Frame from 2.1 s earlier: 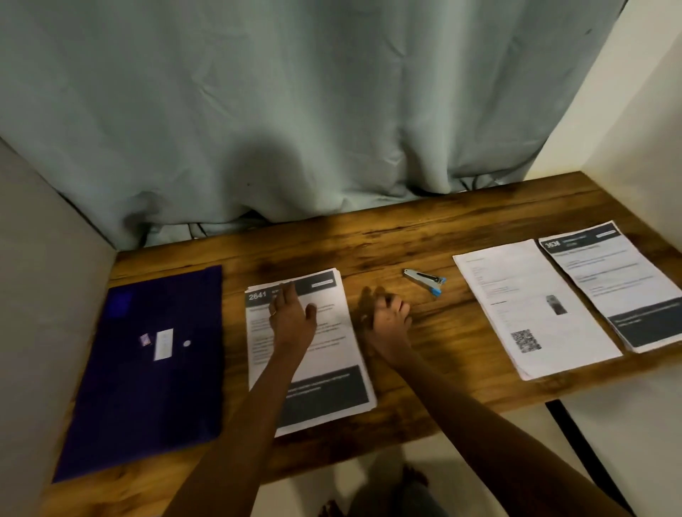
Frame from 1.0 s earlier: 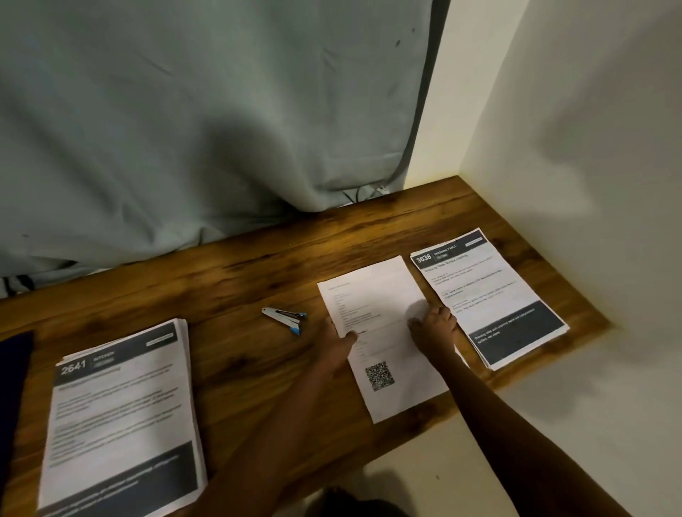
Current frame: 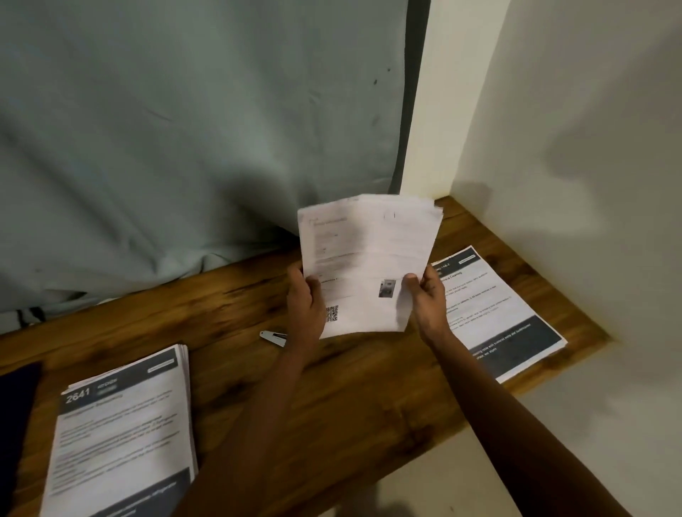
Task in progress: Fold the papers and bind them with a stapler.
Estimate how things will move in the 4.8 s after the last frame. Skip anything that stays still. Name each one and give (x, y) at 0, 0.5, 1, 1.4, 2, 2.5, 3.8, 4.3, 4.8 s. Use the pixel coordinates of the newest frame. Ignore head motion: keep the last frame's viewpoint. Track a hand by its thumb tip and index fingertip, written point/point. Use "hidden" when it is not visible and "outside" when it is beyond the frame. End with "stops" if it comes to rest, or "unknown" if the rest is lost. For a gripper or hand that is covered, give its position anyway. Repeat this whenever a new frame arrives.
white papers with QR code and photo: (365, 267) (358, 307) (323, 396) (303, 402) (287, 418) (274, 424) (274, 440) stops
left hand: (313, 277)/(307, 271) (315, 306)/(316, 294) (263, 316)/(271, 308) (243, 332)/(247, 329) (234, 341)/(241, 338) (214, 349)/(235, 342) (211, 371)/(221, 366) (216, 373)/(221, 367) (217, 374)/(222, 368)
right hand: (408, 277)/(407, 262) (406, 295)/(401, 285) (367, 367)/(362, 368) (352, 359)/(357, 349) (273, 335)/(268, 329) (268, 337)/(267, 337) (294, 339)/(294, 337) (293, 329)/(293, 324) (270, 334)/(274, 325)

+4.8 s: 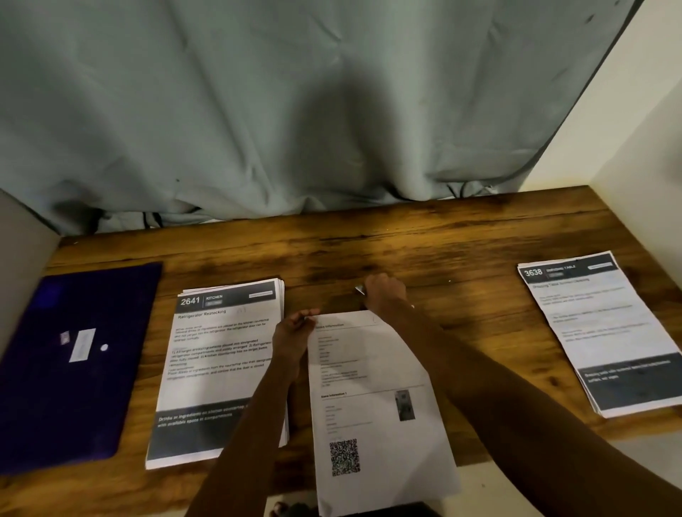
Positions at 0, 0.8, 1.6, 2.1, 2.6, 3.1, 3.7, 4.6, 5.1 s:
white papers with QR code and photo: (375, 405) (373, 405) (373, 400) (374, 399) (375, 402) (371, 400) (312, 359) (206, 384) (210, 374)
small blue and silver stapler: (363, 290) (336, 298) (335, 300) (335, 299) (399, 269) (414, 287) (431, 308) stops
left hand: (314, 318)/(318, 314) (315, 316)/(318, 312) (334, 325)/(325, 320) (334, 322)/(323, 319) (323, 320)/(321, 324) (317, 320)/(317, 322) (240, 292)/(245, 290) (175, 356)/(162, 324) (194, 353)/(178, 330)
right hand: (366, 292)/(370, 284) (336, 291)/(334, 285) (335, 295)/(332, 290) (335, 293)/(334, 288) (395, 273)/(400, 267) (423, 294)/(425, 292) (366, 333)/(362, 327) (283, 361)/(293, 346) (268, 362)/(290, 341)

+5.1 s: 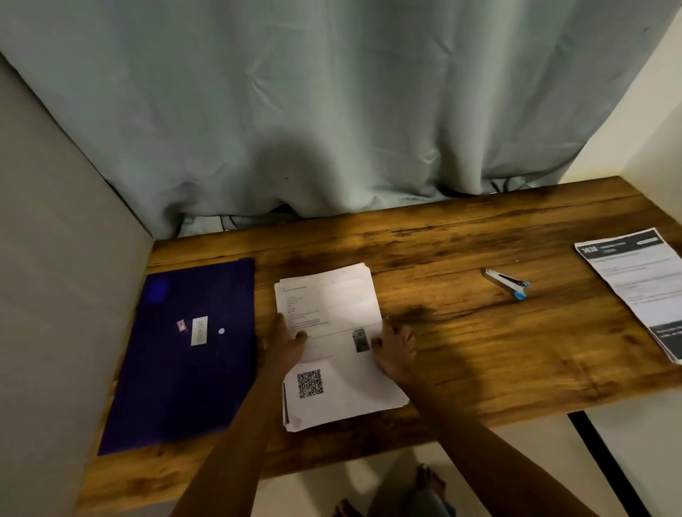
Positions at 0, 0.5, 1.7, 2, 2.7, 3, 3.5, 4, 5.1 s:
papers headed 3638: (648, 290) (648, 290) (655, 298) (646, 302) (612, 290) (580, 257) (493, 220) (466, 252) (472, 284)
left hand: (303, 332)/(282, 314) (347, 295)/(318, 276) (610, 292)/(586, 282) (628, 291)/(602, 284) (602, 280)/(591, 279) (581, 238)/(571, 237) (495, 208)/(491, 203) (453, 214)/(453, 210) (449, 211)/(444, 200)
right hand: (374, 335)/(387, 317) (403, 303)/(420, 287) outside outside outside/(679, 286) (649, 270)/(642, 260) (548, 236)/(539, 224) (515, 230)/(512, 222) (519, 230)/(509, 228)

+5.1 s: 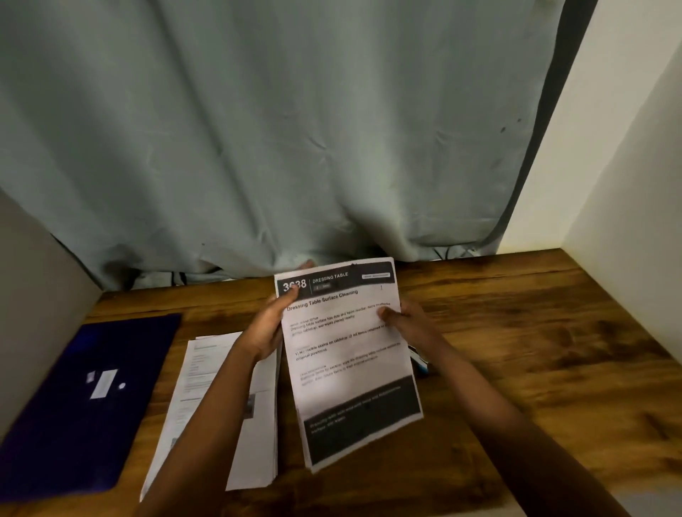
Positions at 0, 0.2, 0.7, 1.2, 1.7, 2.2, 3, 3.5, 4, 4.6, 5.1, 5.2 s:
papers headed 3638: (346, 357) (346, 380) (344, 398) (347, 413) (349, 416) (353, 421) (352, 421) (355, 417) (355, 415) (355, 418) (357, 423) (357, 424)
small blue and silver stapler: (419, 362) (419, 362) (419, 362) (419, 362) hidden hidden (397, 322) (322, 328) (317, 333) (319, 334) (344, 311) (370, 316)
left hand: (299, 286)/(309, 273) (294, 278)/(308, 273) (298, 314)/(304, 314) (294, 330)/(306, 329) (291, 335)/(301, 329) (293, 346)/(299, 340) (294, 345)/(298, 342) (298, 342)/(303, 338) (299, 340)/(305, 335) (315, 355)/(312, 350) (306, 357)/(304, 356) (306, 357)/(305, 357)
right hand: (380, 306)/(372, 303) (374, 329)/(370, 325) (372, 355)/(368, 353) (333, 335)/(322, 311) (371, 327)/(365, 325) (379, 333)/(375, 331) (394, 325)/(396, 321) (322, 335)/(320, 320) (314, 336)/(314, 322) (316, 337)/(316, 329) (342, 311)/(344, 302) (367, 318)/(372, 317)

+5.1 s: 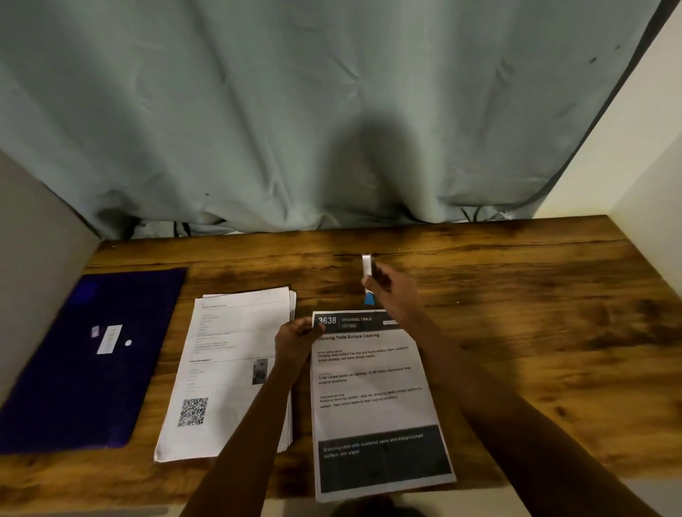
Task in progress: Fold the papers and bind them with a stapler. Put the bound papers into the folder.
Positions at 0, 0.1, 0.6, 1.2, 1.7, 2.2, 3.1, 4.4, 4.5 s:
papers headed 3638: (376, 397) (376, 397) (373, 393) (365, 369) (281, 352) (234, 371) (307, 351) (294, 352) (294, 352)
small blue and silver stapler: (368, 279) (394, 285) (442, 311) (447, 322) stops
purple plastic envelope folder: (95, 356) (95, 356) (95, 356) (95, 356) (95, 356) (95, 356) (95, 356) (137, 379) (136, 379)
left hand: (322, 326)/(321, 324) (323, 325)/(321, 325) (320, 320)/(317, 322) (310, 300)/(309, 302) (244, 332)/(238, 323) (196, 358)/(177, 351) (275, 346)/(271, 332) (131, 405)/(140, 383) (131, 403)/(139, 380)
right hand: (365, 280)/(367, 269) (391, 287)/(396, 286) (440, 318)/(453, 321) (403, 323)/(397, 320) (328, 304)/(327, 304) (284, 341)/(302, 330) (342, 344)/(371, 328) (143, 381)/(175, 354) (150, 375)/(173, 354)

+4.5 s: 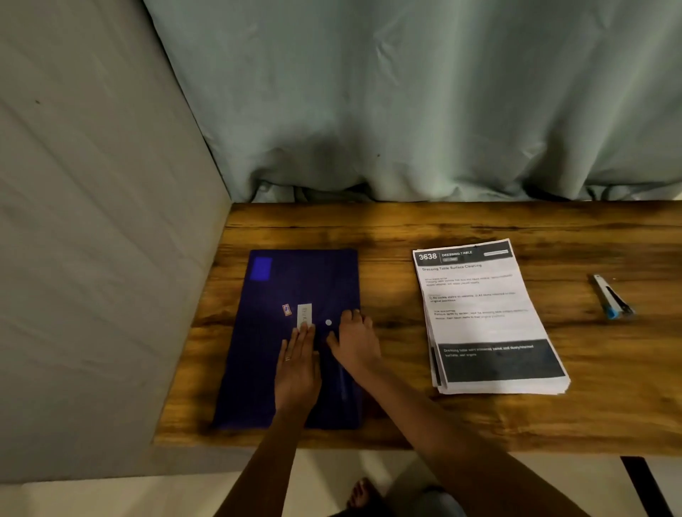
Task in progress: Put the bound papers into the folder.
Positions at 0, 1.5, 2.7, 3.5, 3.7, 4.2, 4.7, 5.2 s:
papers headed 3638: (486, 313) (480, 316) (446, 305) (432, 314) (421, 319) (408, 319) (412, 304) (395, 328)
left hand: (314, 354)/(309, 334) (408, 345)/(375, 319) (399, 349)/(376, 320) (355, 352)/(353, 318) (351, 346)/(336, 317) (339, 339)/(339, 321) (339, 340)/(338, 323) (344, 333)/(340, 321)
right hand: (331, 329)/(345, 311) (508, 322)/(542, 312) (479, 298)/(485, 290) (465, 297)/(479, 280) (454, 306)/(464, 295) (441, 313)/(448, 295) (443, 302)/(446, 286) (423, 332)/(428, 316)

